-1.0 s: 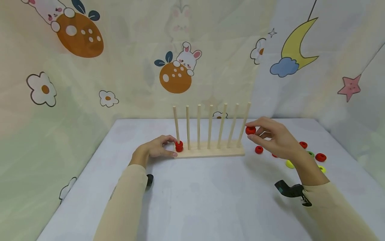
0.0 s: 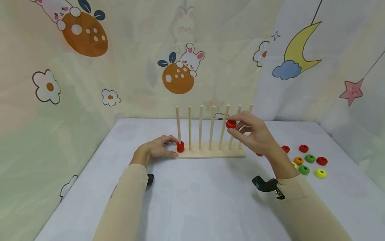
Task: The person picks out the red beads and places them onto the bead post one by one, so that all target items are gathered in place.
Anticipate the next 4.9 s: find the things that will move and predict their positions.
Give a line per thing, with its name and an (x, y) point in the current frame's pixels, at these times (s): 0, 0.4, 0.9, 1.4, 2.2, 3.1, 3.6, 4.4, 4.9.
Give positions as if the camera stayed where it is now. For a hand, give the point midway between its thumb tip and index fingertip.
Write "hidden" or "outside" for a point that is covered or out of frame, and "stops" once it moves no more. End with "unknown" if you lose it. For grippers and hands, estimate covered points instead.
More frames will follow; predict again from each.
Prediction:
red bead: (231, 125) (222, 124) (213, 122) (203, 117) (184, 109) (178, 109) (180, 141) stops
right hand: (230, 127) (221, 126) (212, 125) (202, 120) (184, 112) (178, 108) (180, 113) (200, 123) (226, 131)

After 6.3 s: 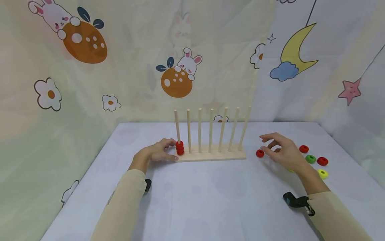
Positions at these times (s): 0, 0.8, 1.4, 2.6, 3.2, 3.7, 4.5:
red bead: (260, 153) (260, 153) (259, 153) (264, 147) (263, 144) (260, 142) (252, 141)
right hand: (264, 144) (261, 146) (259, 151) (262, 149) (261, 146) (259, 144) (251, 144)

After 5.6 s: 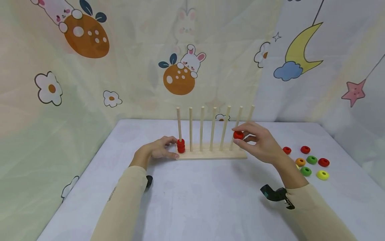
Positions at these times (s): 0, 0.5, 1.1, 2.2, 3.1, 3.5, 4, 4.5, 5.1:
red bead: (238, 135) (228, 130) (215, 125) (198, 123) (185, 112) (182, 107) (180, 107) (178, 109) (181, 139)
right hand: (235, 137) (226, 133) (215, 128) (198, 125) (183, 114) (179, 110) (178, 110) (177, 111) (182, 116)

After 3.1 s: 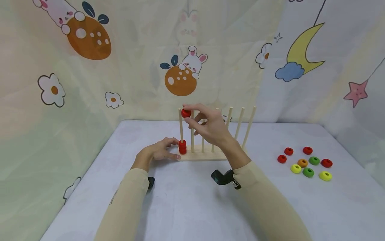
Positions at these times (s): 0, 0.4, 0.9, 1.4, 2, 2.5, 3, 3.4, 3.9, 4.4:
red bead: (186, 113) (183, 108) (182, 108) (180, 110) (182, 139) stops
right hand: (185, 115) (181, 111) (180, 111) (179, 112) (184, 117) (197, 129) (207, 137) (219, 143) (233, 147) (246, 149)

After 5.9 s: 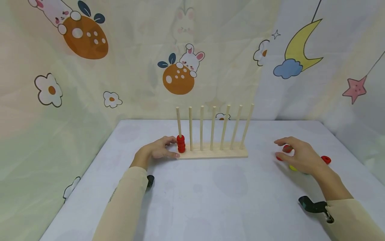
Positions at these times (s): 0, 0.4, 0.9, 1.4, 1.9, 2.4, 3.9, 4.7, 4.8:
red bead: (280, 157) (280, 157) (281, 156) (280, 150) (278, 146) (271, 140) (242, 136) (229, 123) (227, 122)
right hand: (278, 151) (280, 153) (281, 157) (279, 153) (275, 149) (270, 142) (239, 138) (225, 127) (223, 125)

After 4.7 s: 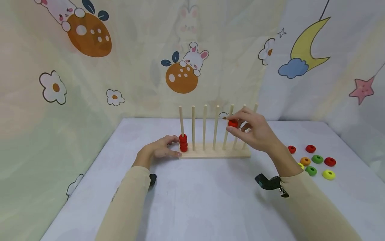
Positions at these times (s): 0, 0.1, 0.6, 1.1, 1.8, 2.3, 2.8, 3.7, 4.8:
red bead: (233, 123) (231, 122) (219, 118) (205, 115) (195, 109) (188, 108) (181, 103) (184, 133) (184, 133)
right hand: (229, 127) (227, 125) (215, 120) (203, 118) (195, 111) (186, 111) (179, 106) (177, 113) (202, 133)

